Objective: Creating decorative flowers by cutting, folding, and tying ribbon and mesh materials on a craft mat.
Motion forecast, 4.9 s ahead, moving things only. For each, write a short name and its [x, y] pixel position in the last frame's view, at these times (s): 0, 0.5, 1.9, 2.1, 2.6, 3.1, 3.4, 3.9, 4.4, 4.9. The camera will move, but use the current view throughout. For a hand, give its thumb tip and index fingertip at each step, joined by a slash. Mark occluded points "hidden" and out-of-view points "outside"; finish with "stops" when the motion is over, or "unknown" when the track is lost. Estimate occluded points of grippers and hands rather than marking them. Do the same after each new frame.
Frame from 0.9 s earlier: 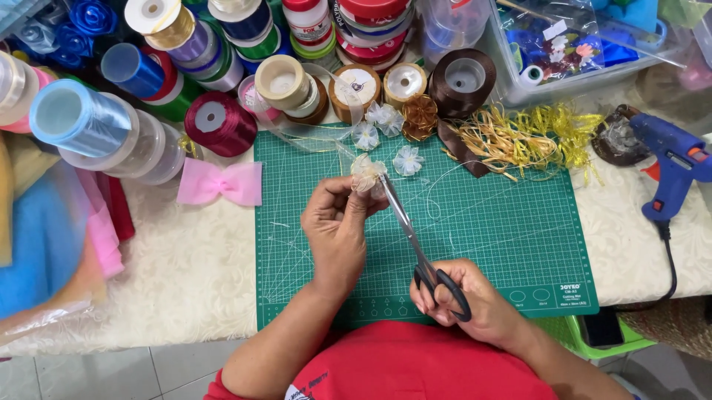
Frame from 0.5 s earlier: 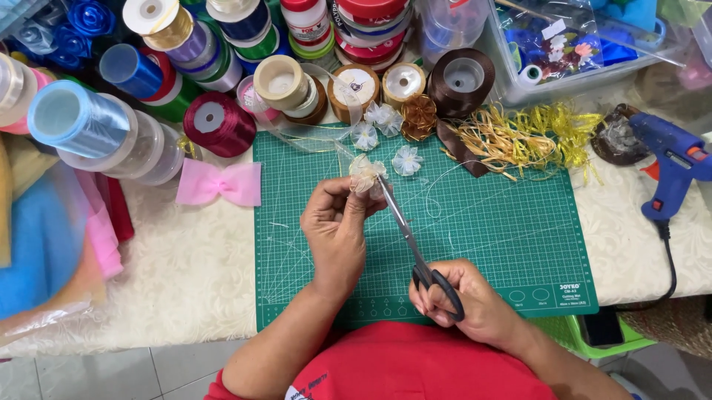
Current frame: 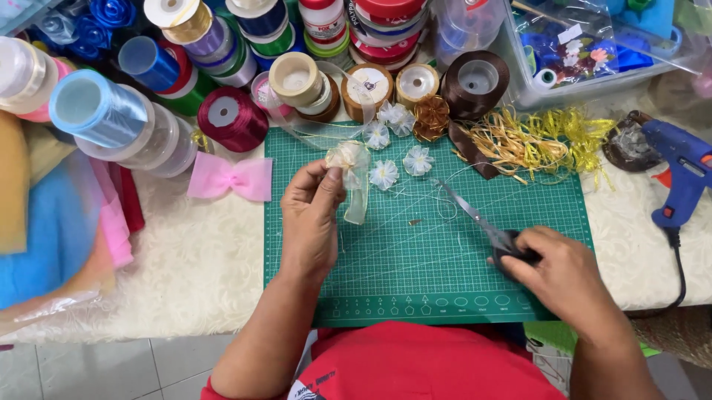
black-handled scissors: [497, 239] [507, 251] stops
cream sheer ribbon flower: [346, 160] [412, 201] [393, 203] [395, 200] [398, 204] [393, 210] [387, 207] [389, 209] [396, 218] [403, 225]
sheer gold-edged ribbon strip: [357, 202] hidden hidden hidden hidden hidden hidden [415, 195] [414, 190] [421, 192]
left hand: [335, 171]/[338, 165] [395, 200]/[397, 181] [387, 196]/[342, 154] [387, 196]/[341, 154] [391, 202]/[342, 153] [408, 231]/[393, 187] [382, 209]/[388, 190] [398, 217]/[377, 176] [393, 210]/[397, 199] [401, 216]/[402, 206]
right hand: [504, 262]/[525, 260] [438, 221]/[421, 171] [408, 210]/[417, 183] [406, 216]/[419, 185] [405, 216]/[423, 185] [390, 219]/[396, 214] [414, 222]/[411, 209] [403, 210]/[408, 206] [402, 210]/[406, 201] [418, 208]/[423, 203]

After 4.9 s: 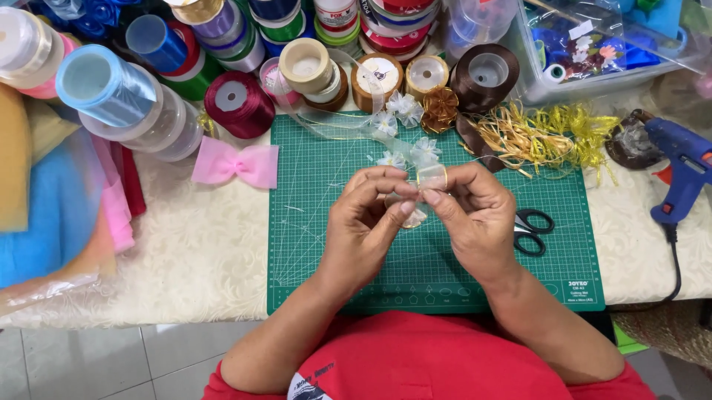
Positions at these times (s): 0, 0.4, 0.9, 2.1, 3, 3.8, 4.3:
black-handled scissors: [526, 230] [526, 230] [526, 230] [483, 261] [478, 257] [474, 258] [463, 252]
cream sheer ribbon flower: [412, 209] [408, 211] [411, 215] [395, 201] [398, 205] [396, 206] [390, 153]
sheer gold-edged ribbon strip: [431, 177] [426, 176] [443, 179] [438, 176] [442, 179] [440, 179] [449, 162]
left hand: [411, 200]/[412, 190] [427, 219]/[420, 199] [428, 229]/[427, 212] [409, 219]/[412, 200] [413, 225]/[417, 203] [412, 228]/[415, 206] [400, 173]/[390, 92]
right hand: [428, 193]/[432, 188] [422, 192]/[427, 186] [449, 204]/[446, 193] [492, 291]/[489, 284] [489, 286]/[492, 281] [481, 284]/[500, 284] [483, 272]/[492, 256]

